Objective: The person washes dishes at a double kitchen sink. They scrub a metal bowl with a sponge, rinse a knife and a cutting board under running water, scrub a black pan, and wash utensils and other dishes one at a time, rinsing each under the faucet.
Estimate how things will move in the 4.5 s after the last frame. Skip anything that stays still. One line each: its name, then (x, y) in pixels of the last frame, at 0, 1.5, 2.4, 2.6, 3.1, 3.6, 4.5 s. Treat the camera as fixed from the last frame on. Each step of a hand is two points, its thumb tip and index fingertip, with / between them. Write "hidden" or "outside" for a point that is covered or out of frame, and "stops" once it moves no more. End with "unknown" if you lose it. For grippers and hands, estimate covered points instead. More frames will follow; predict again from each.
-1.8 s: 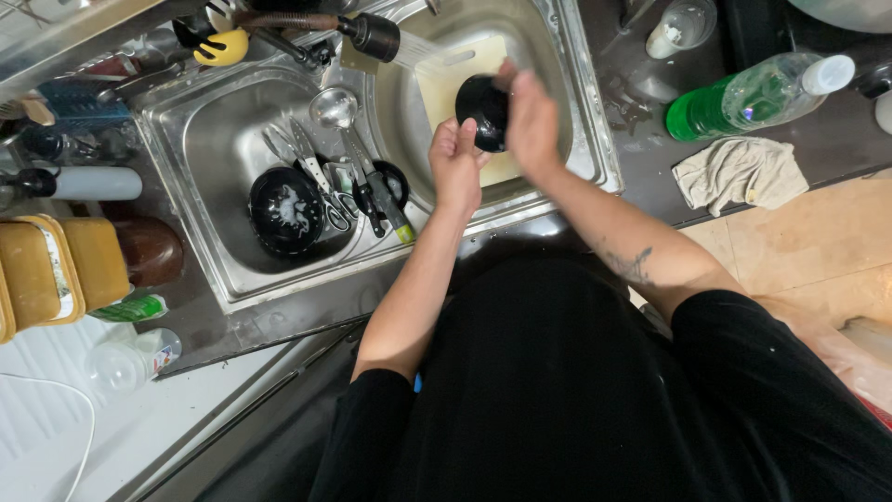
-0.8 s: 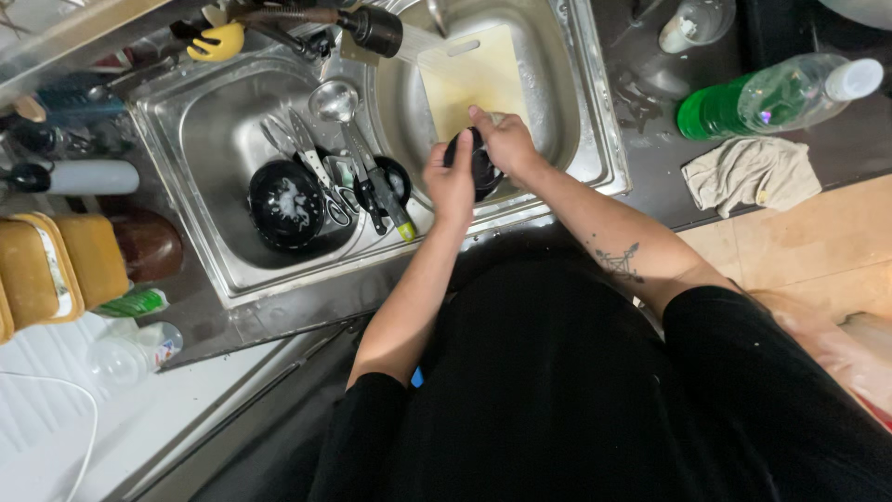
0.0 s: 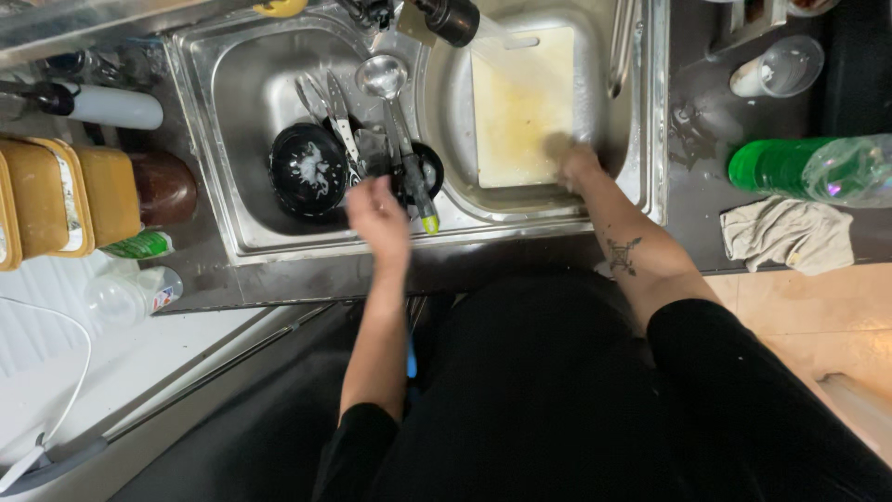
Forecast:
cream plastic cutting board: (523, 107) (535, 67) (528, 108) (536, 115) (541, 134) (537, 127) (518, 128)
dish sponge: (559, 148) (561, 137) (575, 90) (477, 141) (495, 84) (566, 39) hidden
left hand: (380, 183)/(375, 181) (510, 32)/(495, 16) (464, 92)/(475, 84) (465, 101)/(474, 96) (473, 111)/(483, 102) (495, 102)/(500, 95) (435, 119)/(446, 108)
right hand: (542, 129)/(556, 126) (546, 124)/(545, 138) (566, 100)/(581, 64) (482, 138)/(487, 98) (492, 99)/(486, 59) (551, 31)/(548, 7) (471, 160)/(468, 123)

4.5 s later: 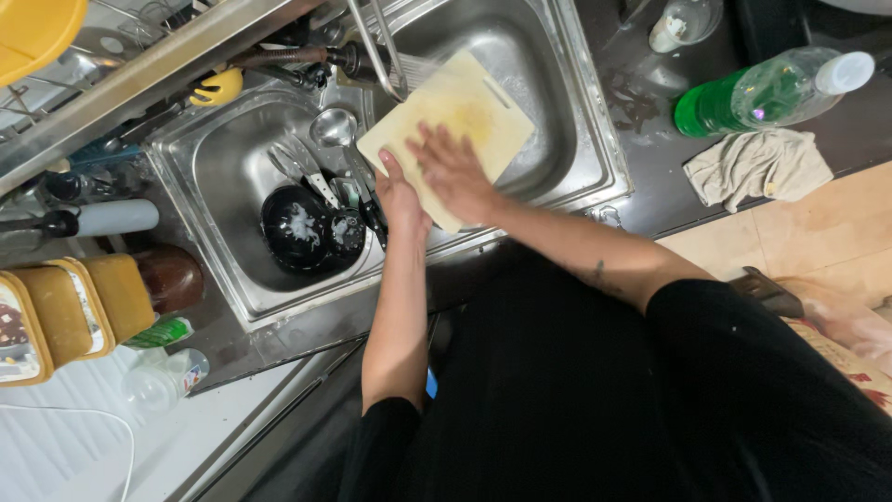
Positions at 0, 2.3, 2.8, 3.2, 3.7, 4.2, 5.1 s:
cream plastic cutting board: (446, 139) (438, 160) (481, 171) (472, 182) (445, 180) (474, 134) (468, 177)
left hand: (380, 152)/(392, 139) (380, 186)/(415, 162) (405, 194)/(449, 170) (391, 196)/(434, 171) (358, 210)/(406, 191) (425, 142)/(444, 131) (411, 189)/(447, 164)

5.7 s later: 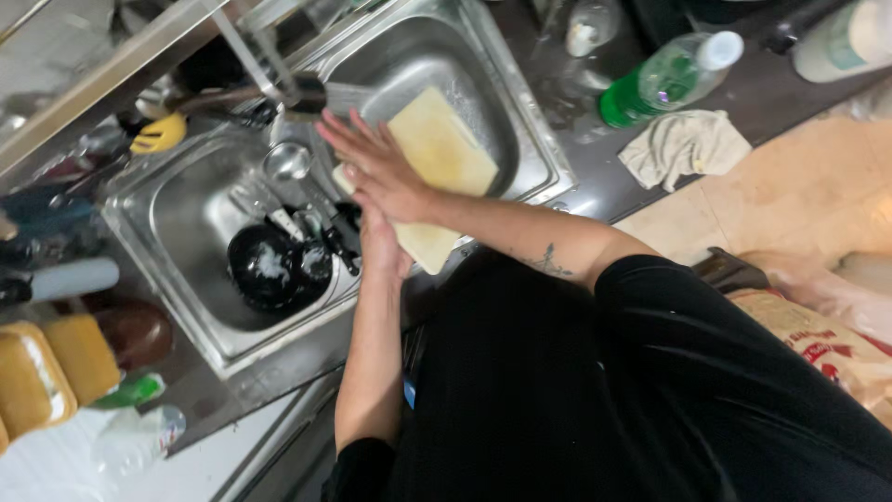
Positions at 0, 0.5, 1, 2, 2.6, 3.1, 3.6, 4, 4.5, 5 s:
small black bowl: (349, 225) (349, 225) (349, 225) (349, 225) (348, 222) (362, 212) (446, 163) stops
cream plastic cutting board: (425, 170) (403, 209) (362, 180) (413, 137) stops
metal ladle with gray and green handle: (318, 206) (318, 206) (318, 206) (318, 206) (295, 215) (304, 205) (405, 158) (421, 146) (440, 144) (440, 144)
black-handled knife: (339, 243) hidden hidden hidden (297, 216) (305, 214) (397, 150) (403, 145) (372, 99) (346, 109)
dish sponge: hidden (399, 115) (453, 155) (469, 148) hidden hidden hidden hidden hidden hidden
left hand: (352, 196)/(371, 171) (337, 222)/(354, 209) (298, 215)/(310, 199) (354, 211)/(282, 220) (331, 232)/(305, 234) (339, 227)/(311, 210) (409, 165)/(397, 154) (420, 168)/(406, 152) (366, 90)/(367, 82) (331, 105)/(292, 77)
right hand: (338, 171)/(319, 125) (379, 114)/(390, 115) (435, 122)/(425, 139) (449, 147)/(470, 160) (346, 37)/(351, 6) (368, 159)/(366, 169) (440, 145)/(430, 131) (358, 97)/(344, 82) (366, 115)/(335, 98) (352, 111)/(335, 90)

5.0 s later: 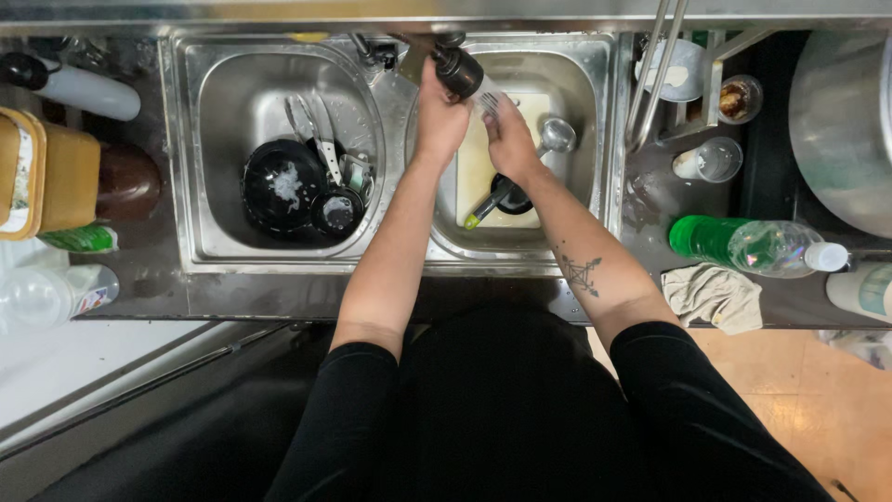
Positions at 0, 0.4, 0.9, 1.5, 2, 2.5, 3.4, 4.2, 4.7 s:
black-handled knife: (481, 106) (483, 124) (452, 161) (461, 151) (470, 138) (480, 124) (491, 125) (462, 137) (479, 121)
left hand: (470, 94)/(454, 49) (468, 130)/(450, 85) (427, 132)/(462, 131) (483, 132)/(489, 134) (491, 117)/(493, 106) (485, 150)/(488, 142) (499, 148)/(500, 151) (500, 142)/(497, 133) (508, 143)/(503, 146)
right hand: (485, 111)/(483, 84) (475, 134)/(473, 109) (486, 111)/(454, 120) (447, 65)/(409, 63) (456, 127)/(456, 108) (460, 121)/(460, 109) (481, 105)/(478, 92) (425, 134)/(435, 121) (450, 108)/(453, 126)

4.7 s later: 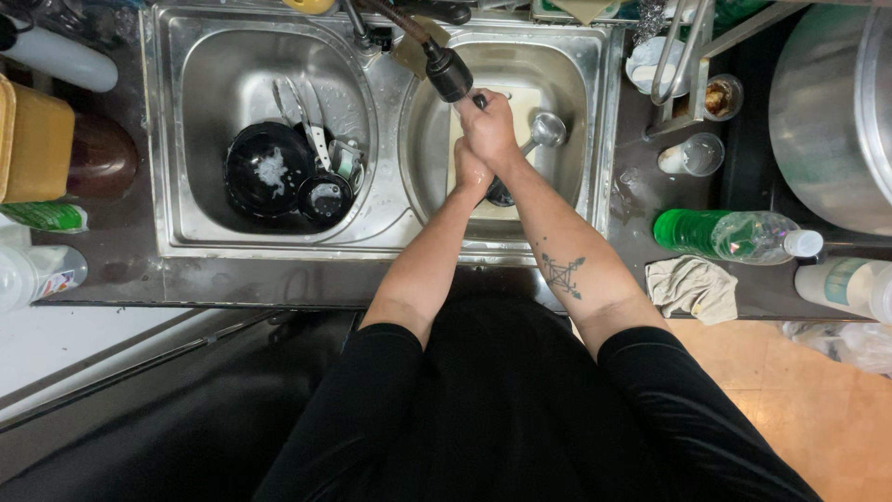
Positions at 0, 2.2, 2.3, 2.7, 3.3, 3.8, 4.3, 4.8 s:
metal ladle with gray and green handle: (516, 163) (509, 160) (510, 158) (512, 108) (504, 132) (497, 142) (542, 116) (516, 108)
left hand: (504, 130)/(499, 133) (473, 203)/(475, 187) (475, 213)/(476, 197) (514, 109)/(500, 104) (479, 139)/(491, 130) (445, 164)/(451, 148) (489, 134)/(490, 139) (494, 109)/(506, 139)

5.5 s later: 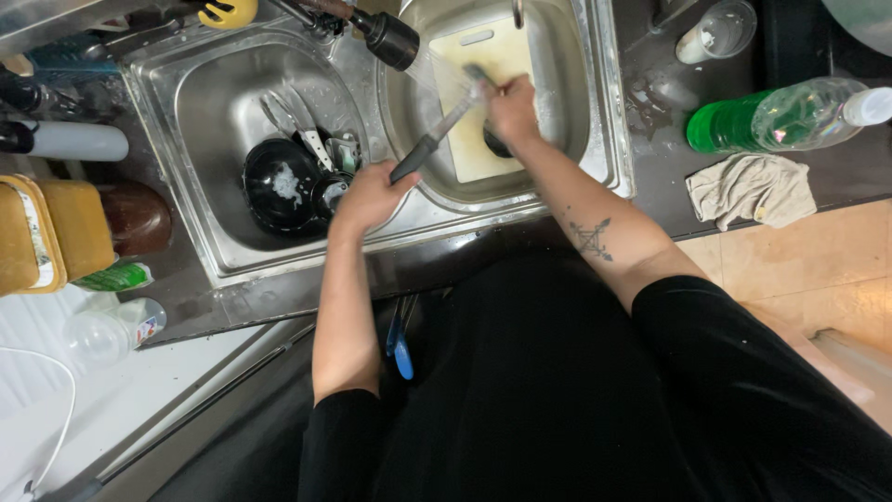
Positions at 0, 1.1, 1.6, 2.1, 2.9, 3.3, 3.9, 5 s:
metal ladle with gray and green handle: (446, 128) (415, 138) (424, 129) (435, 128) (409, 132) (443, 93) (495, 44) (528, 52)
left hand: (419, 177)/(400, 186) (376, 182)/(372, 178) (392, 165)/(381, 165) (401, 166)/(392, 163) (357, 177)/(356, 150) (422, 152)/(403, 143) (490, 88)/(475, 82) (491, 125)/(483, 93)
right hand: (480, 79)/(494, 82) (456, 59)/(456, 63) (420, 151)/(416, 112) (442, 133)/(454, 116) (467, 97)/(465, 82) (478, 49)/(465, 48) (526, 18)/outside (563, 5)/outside

